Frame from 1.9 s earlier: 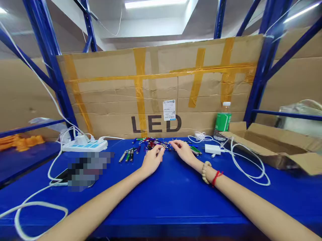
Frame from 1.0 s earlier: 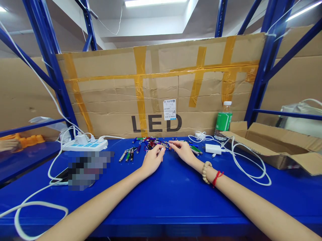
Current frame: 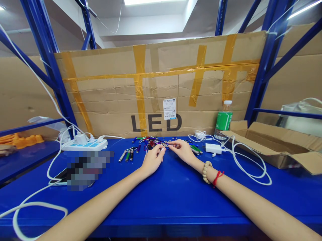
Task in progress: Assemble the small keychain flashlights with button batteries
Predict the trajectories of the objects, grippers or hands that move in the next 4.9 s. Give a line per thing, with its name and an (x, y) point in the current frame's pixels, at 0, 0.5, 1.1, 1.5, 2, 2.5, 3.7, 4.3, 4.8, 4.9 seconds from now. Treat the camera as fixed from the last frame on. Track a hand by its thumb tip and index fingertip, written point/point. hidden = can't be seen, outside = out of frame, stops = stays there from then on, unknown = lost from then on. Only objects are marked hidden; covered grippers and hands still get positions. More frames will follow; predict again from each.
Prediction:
small metal keychain clip: hidden (169, 145) (170, 143) (166, 145) (166, 147) (168, 151) (167, 152) (166, 150) (166, 147) (166, 147)
left hand: (165, 149)/(166, 151) (165, 149)/(166, 151) (164, 149)/(166, 148) (166, 152)/(166, 150) (166, 151)/(168, 148) (166, 153)/(169, 155) (167, 157)/(171, 157) (166, 153)/(170, 154) (165, 149)/(168, 152) (164, 149)/(167, 151)
right hand: (169, 146)/(168, 144) (169, 145)/(168, 144) (168, 146)/(170, 142) (167, 146)/(165, 146) (166, 149)/(165, 148) (168, 153)/(167, 153) (165, 155)/(173, 158) (165, 151)/(171, 156) (166, 149)/(166, 149) (166, 149)/(166, 150)

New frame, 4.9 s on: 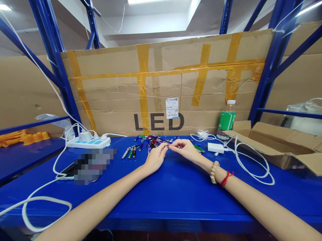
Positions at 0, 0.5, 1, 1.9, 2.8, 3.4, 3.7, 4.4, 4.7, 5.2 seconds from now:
small metal keychain clip: (169, 145) (169, 146) (169, 150) (170, 152) (167, 147) stops
left hand: (167, 147)/(170, 150) (167, 148)/(171, 148) (167, 151)/(170, 156) (169, 153)/(173, 155) (170, 152)/(171, 158) (169, 150)/(172, 156) (169, 149)/(171, 154) (167, 147)/(170, 149) (167, 147)/(171, 146) (165, 147)/(169, 150)
right hand: (169, 147)/(169, 148) (168, 148)/(168, 148) (169, 152)/(171, 153) (170, 152)/(173, 155) (166, 149)/(166, 149) (168, 144)/(168, 148) (168, 145)/(168, 147) (168, 145)/(166, 146) (168, 146)/(167, 147) (168, 148)/(165, 145)

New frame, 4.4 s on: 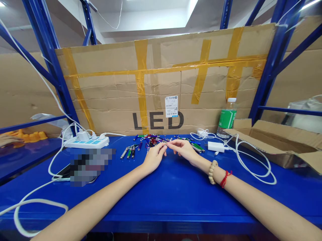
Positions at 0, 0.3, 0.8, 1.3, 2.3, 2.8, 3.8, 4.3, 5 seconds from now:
left hand: (166, 146)/(170, 148) (166, 147)/(170, 145) (165, 146)/(169, 149) (167, 149)/(170, 153) (169, 154)/(168, 155) (168, 151)/(169, 151) (166, 148)/(167, 146) (167, 148)/(169, 147) (167, 150)/(168, 154)
right hand: (167, 145)/(166, 145) (167, 146)/(166, 146) (167, 147)/(165, 144) (168, 150)/(168, 149) (167, 150)/(176, 155) (167, 146)/(176, 154) (166, 148)/(167, 147) (167, 147)/(165, 146) (169, 150)/(167, 149)

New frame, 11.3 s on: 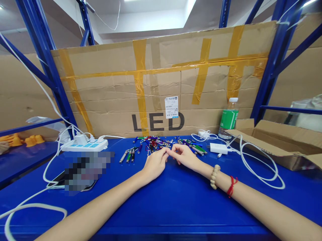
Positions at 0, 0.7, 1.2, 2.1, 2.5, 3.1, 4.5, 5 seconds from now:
small metal keychain clip: hidden (168, 150) (171, 152) (171, 157) (171, 156) (170, 153) stops
right hand: (167, 150)/(173, 157) (169, 153)/(168, 151) (171, 156)/(170, 155) (170, 159)/(174, 160) (170, 157)/(174, 160) (169, 154)/(171, 157) stops

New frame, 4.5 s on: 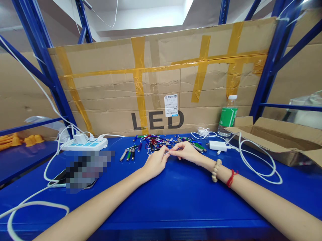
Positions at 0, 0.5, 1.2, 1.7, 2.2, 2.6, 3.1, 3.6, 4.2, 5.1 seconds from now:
right hand: (168, 152)/(171, 154) (168, 152)/(171, 154) (168, 150)/(171, 153) (168, 149)/(168, 150) (169, 149)/(172, 153) (169, 151)/(170, 153) (168, 148)/(166, 147) (169, 149)/(166, 147) (172, 155)/(172, 155) (169, 153)/(173, 157)

